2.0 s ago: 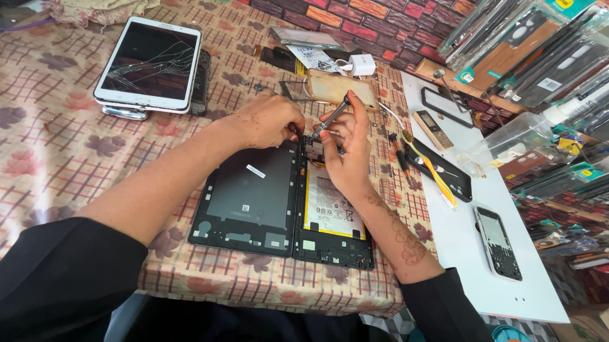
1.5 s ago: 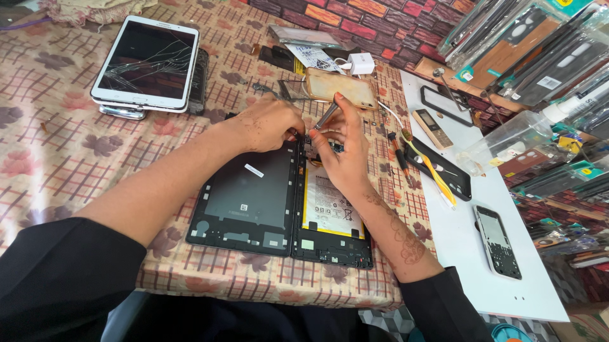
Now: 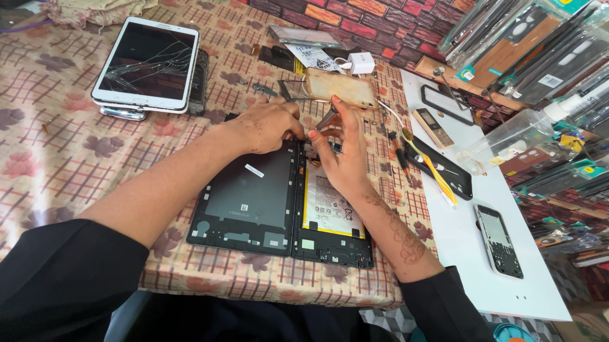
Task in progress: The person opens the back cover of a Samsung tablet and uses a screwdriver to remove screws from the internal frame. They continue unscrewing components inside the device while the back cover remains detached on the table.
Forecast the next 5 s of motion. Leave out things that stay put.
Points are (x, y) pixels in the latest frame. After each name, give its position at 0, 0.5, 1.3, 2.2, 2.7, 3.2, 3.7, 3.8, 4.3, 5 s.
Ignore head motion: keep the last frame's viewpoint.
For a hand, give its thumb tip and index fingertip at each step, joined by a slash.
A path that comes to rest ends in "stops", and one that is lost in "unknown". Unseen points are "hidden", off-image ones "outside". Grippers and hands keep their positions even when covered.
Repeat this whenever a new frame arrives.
left hand: (281, 138)/(300, 142) (291, 145)/(303, 138) (291, 145)/(300, 137) (294, 146)/(299, 137) (297, 146)/(299, 139) (297, 147)/(298, 140) (294, 146)/(299, 139) (293, 145)/(300, 137) (294, 146)/(297, 141) (276, 130)/(283, 129)
right hand: (314, 134)/(337, 99) (318, 131)/(338, 92) (318, 129)/(342, 94) (317, 131)/(341, 96) (314, 133)/(336, 100) (319, 131)/(346, 104) (318, 135)/(344, 103) (310, 136)/(334, 107) (321, 133)/(344, 105) (326, 126)/(354, 100)

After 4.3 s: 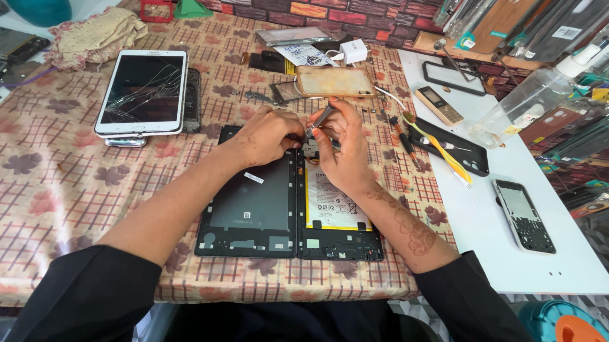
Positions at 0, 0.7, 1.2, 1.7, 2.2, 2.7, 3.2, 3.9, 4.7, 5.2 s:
silver precision screwdriver: (321, 118) (326, 114) (324, 115) (341, 107) (357, 106) (351, 115) (352, 114) (352, 116) (349, 115) (364, 108)
left hand: (295, 147)/(297, 141) (274, 134)/(281, 132) (269, 134)/(273, 134) (266, 140)/(270, 135) (303, 162)/(308, 130) (305, 178)/(306, 138) stops
right hand: (317, 130)/(334, 99) (321, 123)/(345, 92) (320, 125)/(340, 94) (333, 117)/(362, 84) (351, 115)/(377, 81) (349, 120)/(374, 91) (349, 120)/(374, 90) (350, 121)/(375, 95) (348, 120)/(372, 96) (360, 117)/(385, 85)

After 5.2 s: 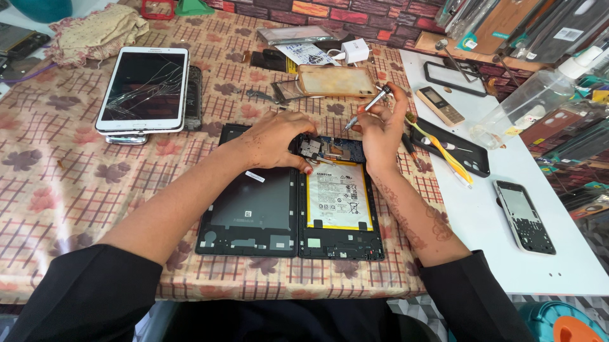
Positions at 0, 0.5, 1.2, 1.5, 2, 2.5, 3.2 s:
silver precision screwdriver: (366, 107) (362, 112) (357, 107) (354, 113) (341, 118) (345, 119) (341, 124)
small metal shield plate: (310, 148) (310, 148) (308, 147) (289, 107) (290, 107) (293, 108) (298, 107)
left hand: (307, 178)/(312, 135) (308, 176)/(313, 133) (309, 168)/(320, 132) (301, 119)/(298, 93) (305, 117)/(299, 96) (302, 119)/(305, 102) (295, 111)/(304, 104)
right hand: (362, 117)/(387, 84) (360, 116)/(385, 91) (351, 113)/(378, 81) (352, 116)/(376, 88) (340, 122)/(361, 94) (344, 120)/(370, 101) (340, 125)/(362, 103)

